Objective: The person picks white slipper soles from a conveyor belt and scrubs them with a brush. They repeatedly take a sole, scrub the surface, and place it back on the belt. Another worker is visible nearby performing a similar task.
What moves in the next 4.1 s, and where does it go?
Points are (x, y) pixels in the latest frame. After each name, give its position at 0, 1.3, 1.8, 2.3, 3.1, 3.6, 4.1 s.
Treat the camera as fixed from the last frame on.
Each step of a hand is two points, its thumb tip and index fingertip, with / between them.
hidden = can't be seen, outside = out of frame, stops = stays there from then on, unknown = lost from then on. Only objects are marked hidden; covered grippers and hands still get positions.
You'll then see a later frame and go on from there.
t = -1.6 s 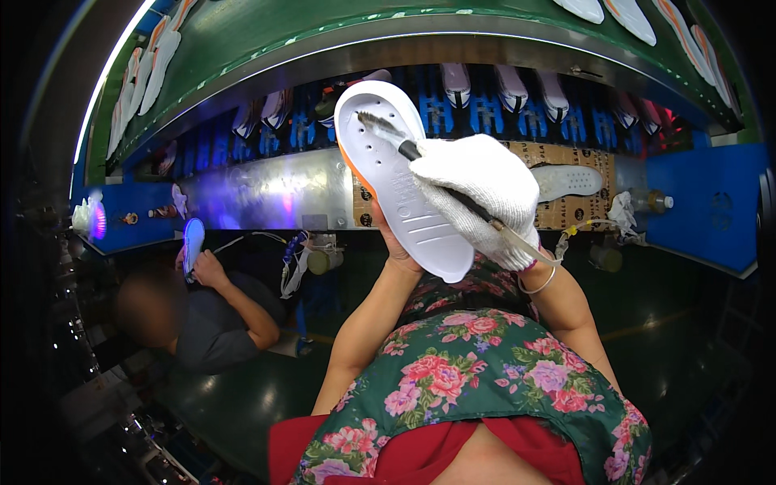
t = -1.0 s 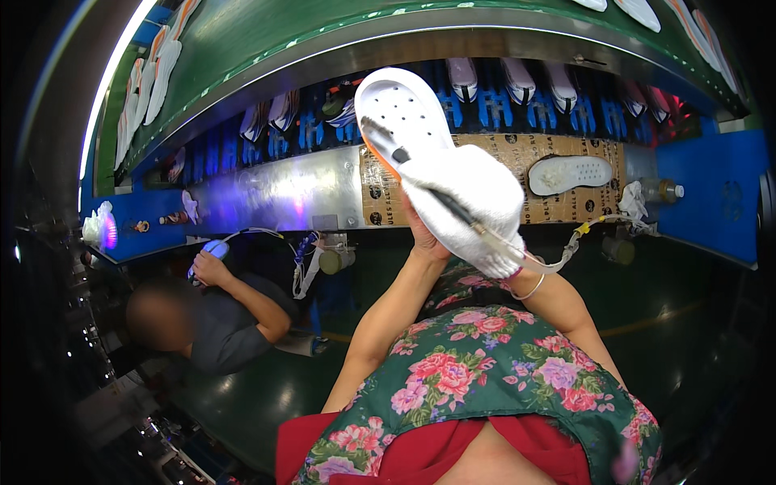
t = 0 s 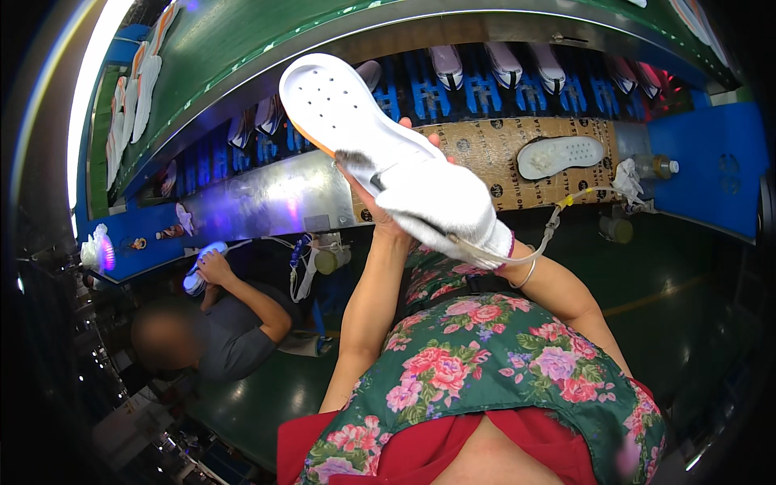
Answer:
brush with black handle and feed tube: (378, 181) (386, 242) (393, 251) (390, 266) (415, 100) (425, 216) (435, 190)
white sole with orange trim: (364, 139) (349, 140) (377, 136) (380, 146) (388, 161) (323, 156) outside
left hand: (336, 162)/(393, 118) (295, 160)/(392, 135) (304, 152)/(413, 143) (293, 153)/(413, 139) (348, 163)/(407, 146) (270, 188)/(344, 140) (247, 29)/(303, 1)
right hand: (404, 205)/(394, 188) (408, 262)/(396, 257) (415, 276)/(401, 274) (415, 284)/(407, 277) (435, 125)/(424, 107) (448, 219)/(436, 204) (453, 192)/(449, 181)

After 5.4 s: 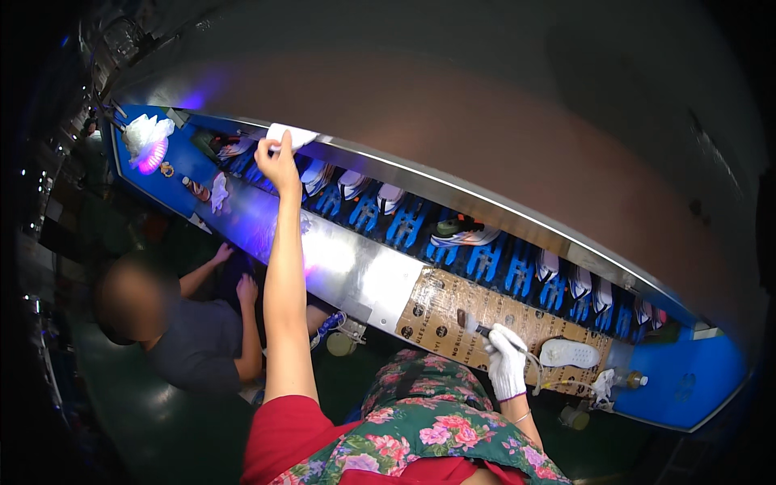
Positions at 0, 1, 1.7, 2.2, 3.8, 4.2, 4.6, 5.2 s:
brush with black handle and feed tube: (484, 331) (518, 344) (530, 322) (511, 350) (461, 379) (472, 377) (460, 388) (475, 381)
white sole with orange trim: (291, 136) (475, 365) (492, 352) (469, 338) (448, 288) (471, 288) (486, 299) (485, 319)
left hand: (289, 135)/(277, 138) (442, 338)/(495, 360) (472, 339)/(501, 322) (449, 320)/(474, 305) (403, 266)/(479, 286) (431, 258)/(498, 289) (451, 260)/(511, 299) (495, 290)/(496, 302)
right hand: (495, 334)/(496, 326) (526, 357)/(528, 344) (521, 352)/(527, 339) (511, 372)/(517, 363) (463, 400)/(466, 395) (474, 396)/(478, 388) (466, 406)/(467, 399) (485, 389)/(486, 380)

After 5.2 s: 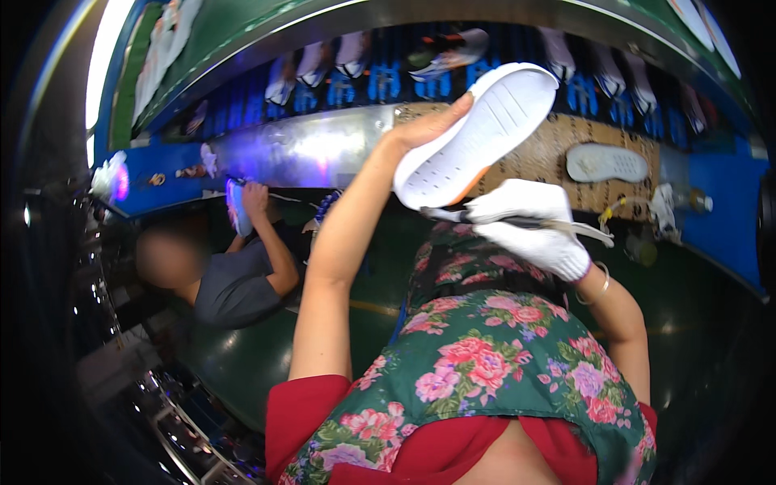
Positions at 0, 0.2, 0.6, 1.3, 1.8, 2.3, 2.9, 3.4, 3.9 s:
brush with black handle and feed tube: (467, 216) (522, 144) (514, 151) (483, 152) (463, 116) (472, 115) (458, 128) (451, 149) (446, 178)
white sole with orange trim: (478, 137) (468, 125) (480, 142) (454, 132) (475, 139) (462, 133) (443, 111) (431, 100) (414, 89)
left hand: (468, 96)/(489, 113) (434, 88)/(490, 95) (474, 146)/(490, 130) (394, 151)/(471, 109) (443, 161)/(496, 135) (433, 152)/(483, 127) (404, 131)/(462, 96) (386, 123)/(461, 84) (365, 114)/(447, 71)
right hand: (486, 226)/(480, 212) (537, 158)/(537, 140) (528, 169)/(528, 152) (500, 195)/(497, 168) (488, 176)/(491, 135) (484, 172)/(491, 133) (479, 172)/(481, 133) (469, 190)/(462, 164) (464, 203)/(461, 181)

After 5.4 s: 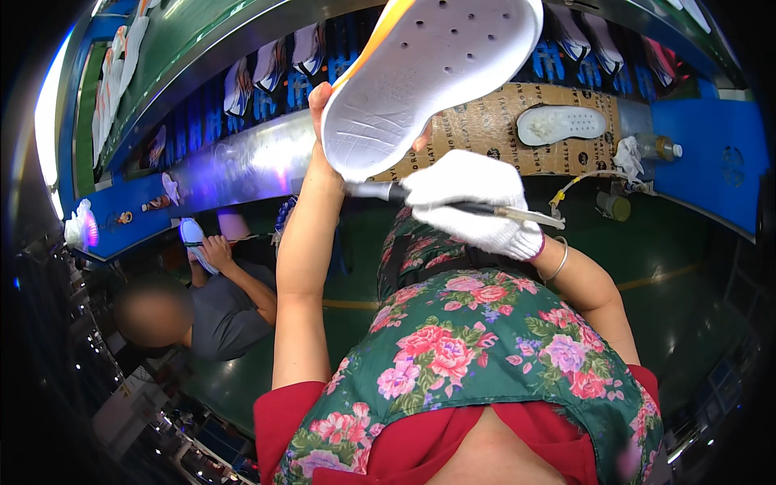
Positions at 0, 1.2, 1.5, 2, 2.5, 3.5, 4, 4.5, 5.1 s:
brush with black handle and feed tube: (399, 193) (386, 101) (465, 114) (427, 134) (409, 128) (421, 123) (415, 128) (414, 121) (396, 68)
white sole with orange trim: (412, 73) (373, 114) (255, 116) outside stops
white sole with orange trim: hidden hidden hidden hidden hidden (152, 129) (365, 191) (397, 164) (409, 142)
left hand: (302, 86)/(418, 66) (321, 132)/(378, 99) (212, 197)/(281, 81) (232, 14)/(228, 8) (201, 10)/(184, 14) (156, 175)/(147, 183) (309, 124)/(325, 109) (335, 144)/(430, 141) (345, 133)/(421, 98)
right hand: (421, 219)/(414, 208) (417, 126)/(402, 110) (482, 124)/(480, 107) (441, 134)/(441, 121) (420, 127)/(421, 116) (434, 123)/(435, 111) (435, 132)/(429, 111) (435, 134)/(433, 110) (423, 117)/(405, 88)

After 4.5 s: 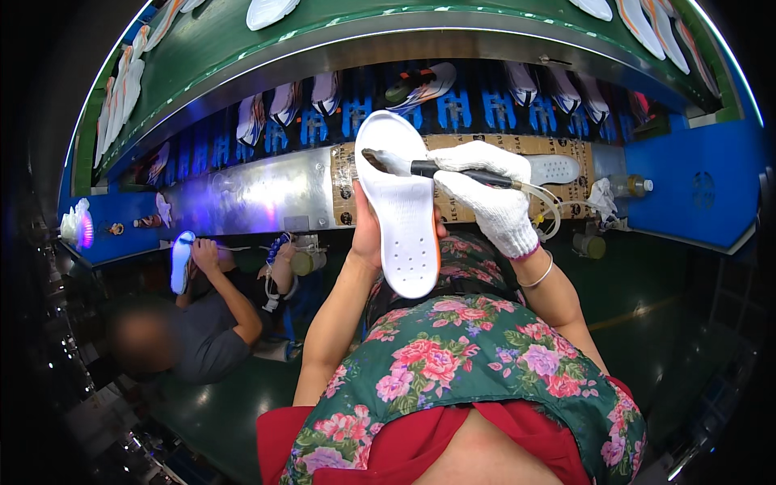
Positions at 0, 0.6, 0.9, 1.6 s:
brush with black handle and feed tube: (423, 169) (414, 124) (391, 167) (357, 207)
white sole with orange trim: (400, 206) (412, 187) (399, 194) (356, 180)
left hand: (345, 184)/(430, 186) (359, 175)/(424, 149) (346, 179)/(410, 150) (306, 178)/(367, 145)
right hand: (440, 180)/(439, 160) (432, 166)/(421, 142) (417, 191)/(408, 171) (383, 228)/(370, 213)

